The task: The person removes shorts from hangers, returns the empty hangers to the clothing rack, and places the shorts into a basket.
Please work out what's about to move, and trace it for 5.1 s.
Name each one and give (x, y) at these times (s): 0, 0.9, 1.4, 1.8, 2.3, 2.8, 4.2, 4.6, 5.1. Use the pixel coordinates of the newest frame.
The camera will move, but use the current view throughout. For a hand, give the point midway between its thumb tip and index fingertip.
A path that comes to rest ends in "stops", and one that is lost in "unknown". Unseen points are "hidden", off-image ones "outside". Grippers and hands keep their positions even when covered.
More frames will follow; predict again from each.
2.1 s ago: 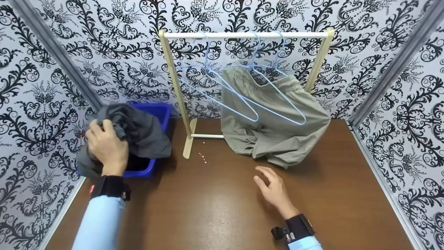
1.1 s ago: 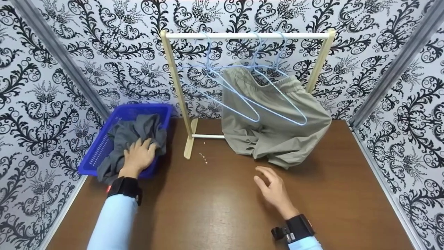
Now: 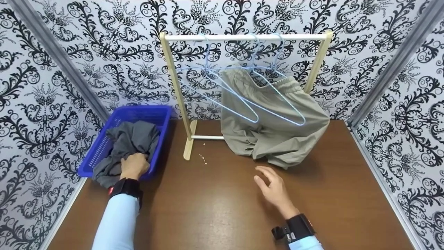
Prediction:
left hand: (146, 162) (153, 151) (167, 149) (181, 151) (196, 151) (207, 152) (224, 148) (225, 147) unknown
right hand: (257, 175) (262, 170) (266, 167) (268, 164) (273, 160) (280, 155) (302, 136) (312, 125) (321, 109)

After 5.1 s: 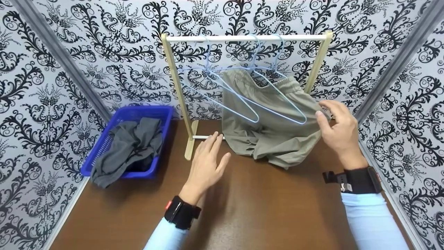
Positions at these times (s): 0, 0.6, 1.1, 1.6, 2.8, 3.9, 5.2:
khaki shorts: (274, 119) (273, 119) (271, 120) (268, 120) (273, 119) (276, 123) (272, 132)
light blue wire hanger: (277, 76) (276, 76) (275, 77) (274, 78) (278, 74) (284, 75) (281, 94)
right hand: (321, 109) (318, 110) (314, 116) (312, 117) (322, 111) (329, 116) (320, 130)

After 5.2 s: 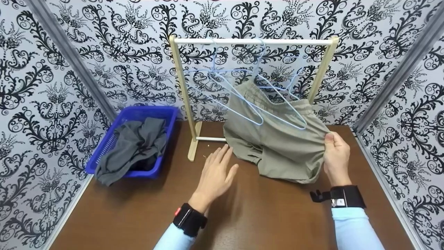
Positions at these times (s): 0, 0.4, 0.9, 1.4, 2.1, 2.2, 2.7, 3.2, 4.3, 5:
khaki shorts: (276, 135) (275, 140) (273, 146) (271, 151) (264, 154) (263, 155) (257, 163) (258, 167) (255, 171) (257, 171)
light blue wire hanger: (286, 98) (282, 105) (280, 116) (276, 125) (266, 137) (263, 140) (252, 154) (249, 159) (249, 164) (259, 166)
right hand: (324, 135) (321, 145) (317, 156) (313, 166) (305, 175) (303, 177) (299, 184) (295, 183) (292, 185) (288, 186)

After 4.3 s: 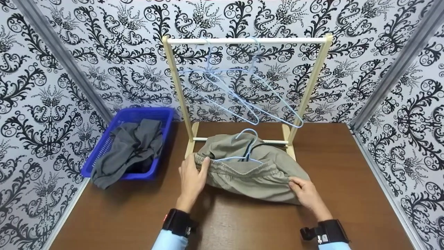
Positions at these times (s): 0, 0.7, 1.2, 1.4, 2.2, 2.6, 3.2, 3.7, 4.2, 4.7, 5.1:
light blue wire hanger: (246, 164) (255, 166) stops
left hand: (206, 160) (214, 158) (216, 161) (217, 162) (215, 159) (217, 158) (215, 160) (208, 160) (204, 158) (201, 157) (197, 158)
right hand: (289, 184) (286, 185) (285, 186) (285, 186) (286, 189) (289, 193) stops

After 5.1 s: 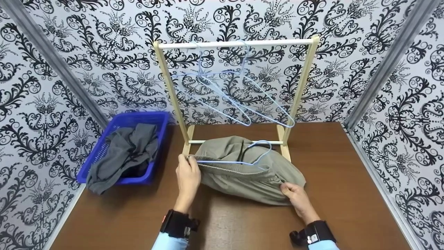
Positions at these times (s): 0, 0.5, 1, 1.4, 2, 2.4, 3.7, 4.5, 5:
left hand: (191, 160) (189, 162) (189, 162) (190, 162) (186, 159) (187, 159) (203, 163) (215, 171) (208, 166)

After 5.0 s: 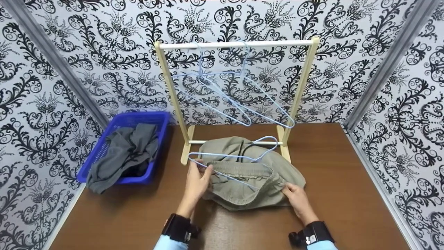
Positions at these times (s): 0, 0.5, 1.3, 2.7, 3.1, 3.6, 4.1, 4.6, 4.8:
light blue wire hanger: (248, 167) (248, 167) (248, 167) (246, 169) (245, 169) (241, 167) (237, 166) (234, 165) (232, 165)
left hand: (208, 166) (199, 156) (223, 158) (232, 164) (229, 163) (225, 162) (219, 160) (214, 158) (212, 158)

